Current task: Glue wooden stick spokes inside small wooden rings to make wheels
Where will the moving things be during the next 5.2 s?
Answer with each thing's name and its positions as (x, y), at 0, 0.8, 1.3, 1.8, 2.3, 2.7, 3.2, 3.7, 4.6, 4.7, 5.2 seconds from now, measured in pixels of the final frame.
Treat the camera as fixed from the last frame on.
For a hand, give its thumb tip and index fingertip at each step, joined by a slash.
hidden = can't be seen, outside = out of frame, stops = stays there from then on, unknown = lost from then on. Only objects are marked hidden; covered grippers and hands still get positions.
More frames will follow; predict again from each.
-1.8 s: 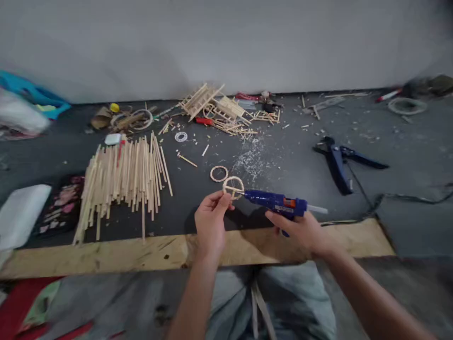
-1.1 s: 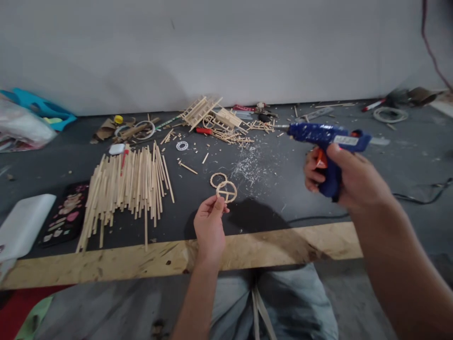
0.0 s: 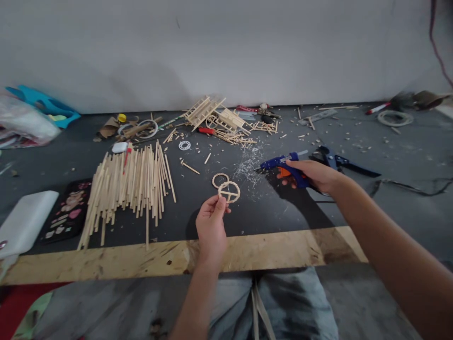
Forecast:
wooden ring wheel with spokes: (229, 193) (241, 198) (241, 202) (243, 204) (244, 204) (241, 203) stops
left hand: (224, 199)/(222, 197) (234, 202)/(234, 201) (234, 203)/(236, 203) (237, 204)/(238, 205) (235, 203)/(237, 205) (234, 203)/(235, 204) (232, 202)/(233, 203) (239, 205)/(239, 194) (247, 211)/(243, 197) stops
right hand: (283, 163)/(279, 171) (246, 195)/(241, 200) (245, 203)/(237, 201) (246, 205)/(241, 204) (248, 199)/(246, 200) (249, 195)/(247, 199) (250, 192)/(247, 196) (247, 197)/(243, 200) (246, 205)/(242, 210) (246, 205)/(242, 210) (251, 199)/(247, 201)

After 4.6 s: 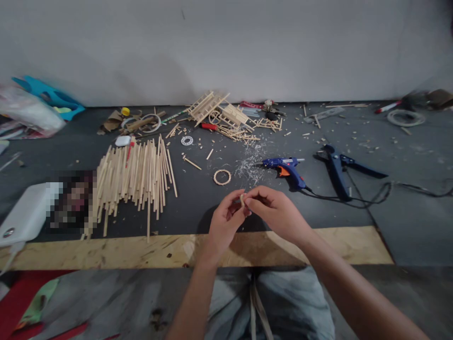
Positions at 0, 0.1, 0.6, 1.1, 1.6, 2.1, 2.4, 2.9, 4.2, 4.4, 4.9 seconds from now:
wooden ring wheel with spokes: (243, 200) (244, 201) (241, 200) (239, 199) (237, 198) (234, 201) (231, 204) stops
left hand: (248, 208)/(244, 193) (248, 207)/(244, 193) (247, 206)/(241, 192) (246, 202)/(240, 191) (242, 200)/(237, 189) (238, 203)/(234, 188) (241, 204)/(240, 191) (251, 209)/(252, 196) (242, 209)/(245, 212) (239, 206)/(245, 204) (250, 215)/(259, 205)
right hand: (247, 201)/(243, 206) (247, 201)/(243, 206) (252, 195)/(248, 197) (269, 181)/(267, 185) (327, 156)/(326, 161) (286, 184)/(290, 190) (277, 188)/(279, 194) (259, 199)/(259, 203) (256, 203)/(255, 208) (248, 208)/(245, 212) (255, 205)/(248, 213)

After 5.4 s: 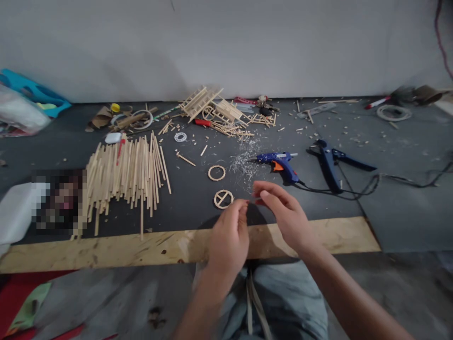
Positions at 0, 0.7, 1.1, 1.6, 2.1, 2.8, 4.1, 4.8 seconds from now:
wooden ring wheel with spokes: (224, 199) (224, 199) (224, 199) (224, 199) (224, 199) (230, 192) (240, 201) (233, 200)
left hand: (244, 212)/(250, 205) (256, 227)/(265, 203) (215, 201)/(231, 178) (208, 194)/(236, 185) (206, 199)/(212, 194) (234, 199)/(229, 181) (239, 210)/(241, 188) (235, 208)/(234, 188)
right hand: (261, 193)/(254, 187) (267, 206)/(260, 177) (242, 277)/(242, 220) (241, 250)/(233, 248) (277, 209)/(276, 209) (292, 193)/(293, 193) (256, 205)/(252, 214) (275, 191)/(272, 198)

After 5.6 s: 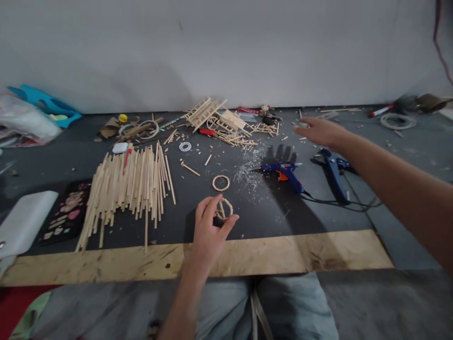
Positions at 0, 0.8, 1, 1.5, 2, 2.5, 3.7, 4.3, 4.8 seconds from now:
wooden ring wheel with spokes: (224, 209) (225, 212) (221, 208) (212, 205) (214, 209) (221, 213) (218, 204) stops
left hand: (233, 216)/(223, 197) (232, 224)/(220, 201) (227, 219)/(213, 195) (221, 212)/(209, 195) (224, 215)/(208, 193) (229, 217)/(218, 196) (224, 210)/(215, 193) stops
right hand: (294, 129)/(293, 128) (231, 216)/(215, 204) (230, 210)/(224, 211) (263, 160)/(258, 163) (305, 132)/(305, 127) (250, 191)/(245, 188) (245, 143)/(242, 142) (249, 137)/(249, 134) (246, 152)/(250, 152)

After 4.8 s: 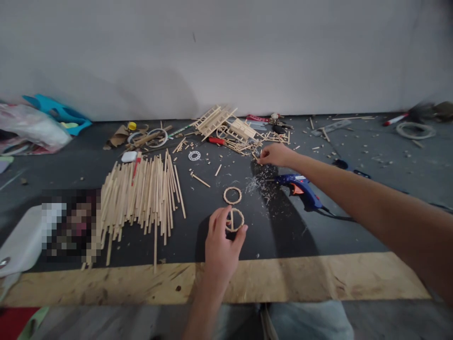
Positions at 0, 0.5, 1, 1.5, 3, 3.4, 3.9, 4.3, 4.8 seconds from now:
wooden ring wheel with spokes: (234, 220) (233, 221) (233, 222) (234, 223) (239, 226) (240, 228) stops
short wooden stick: (255, 158) (252, 161) (253, 163) (252, 166) (251, 225) (249, 227) stops
left hand: (240, 226)/(232, 208) (240, 226)/(233, 209) (240, 228)/(233, 210) (241, 228)/(232, 210) (244, 233)/(236, 213) stops
right hand: (259, 162)/(263, 161) (261, 165)/(259, 164) (261, 167)/(257, 163) (259, 167)/(257, 169) (251, 226)/(252, 227) (251, 229)/(255, 231) stops

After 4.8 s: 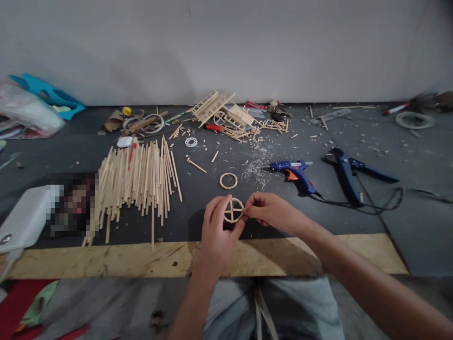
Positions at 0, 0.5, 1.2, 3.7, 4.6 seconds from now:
dark blue cutting pliers: (346, 167) (346, 167) (346, 167) hidden (270, 223)
short wooden stick: (241, 210) (241, 211) (244, 212) (246, 211) (253, 213)
left hand: (236, 217)/(231, 197) (236, 217)/(230, 197) (234, 213)/(232, 201) (242, 221)/(247, 211) (250, 226)/(257, 230)

